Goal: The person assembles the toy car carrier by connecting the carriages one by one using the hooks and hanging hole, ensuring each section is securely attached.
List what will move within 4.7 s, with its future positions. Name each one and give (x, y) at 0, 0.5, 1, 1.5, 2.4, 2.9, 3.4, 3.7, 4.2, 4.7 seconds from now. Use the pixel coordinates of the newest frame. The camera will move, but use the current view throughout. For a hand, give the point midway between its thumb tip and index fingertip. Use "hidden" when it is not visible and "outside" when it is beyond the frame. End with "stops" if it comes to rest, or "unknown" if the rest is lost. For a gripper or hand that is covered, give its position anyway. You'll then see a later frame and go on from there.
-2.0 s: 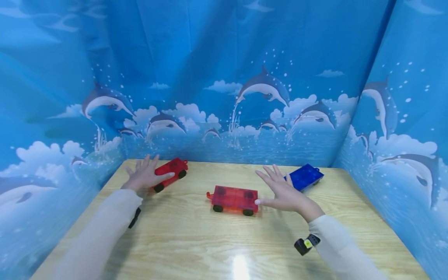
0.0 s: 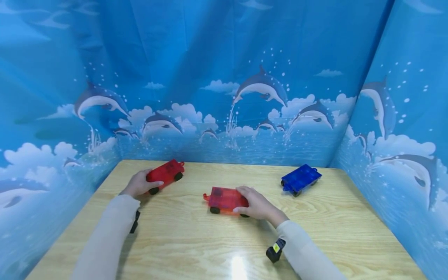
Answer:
red toy carriage: (164, 174) (166, 179) (163, 183) (160, 190) (163, 201) (171, 201) (174, 200) (175, 200) (179, 199) (181, 199)
left hand: (156, 176) (158, 180) (155, 183) (152, 190) (156, 201) (166, 202) (171, 200) (172, 199) (175, 199) (177, 199)

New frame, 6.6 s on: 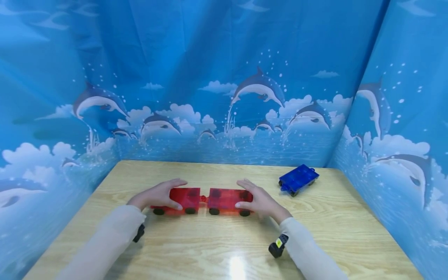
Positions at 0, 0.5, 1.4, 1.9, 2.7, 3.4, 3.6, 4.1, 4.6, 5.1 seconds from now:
blue toy carriage: (299, 179) (299, 179) (299, 178) (298, 179) (292, 183) (291, 184) (291, 184) (286, 188) (284, 191) (281, 192)
left hand: (185, 195) (207, 192) (230, 199) stops
right hand: (236, 193) (266, 182) (299, 177) (296, 178) (292, 181) (289, 187) (288, 187) (285, 191) (279, 191) (278, 191)

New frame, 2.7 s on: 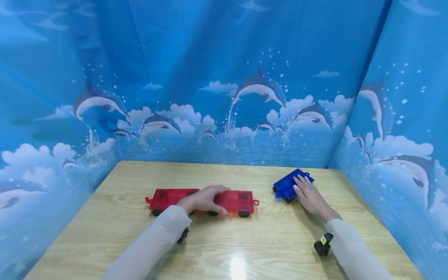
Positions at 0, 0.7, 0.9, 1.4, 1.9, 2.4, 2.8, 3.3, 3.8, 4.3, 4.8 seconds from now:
blue toy carriage: (293, 184) (292, 185) (292, 185) (287, 189) (285, 192) (282, 193) (285, 196) (285, 198) (286, 200) stops
right hand: (293, 182) (290, 188) (289, 188) (286, 192) (280, 192) (278, 192) (281, 195) (281, 196) (282, 198) (283, 200) (282, 202)

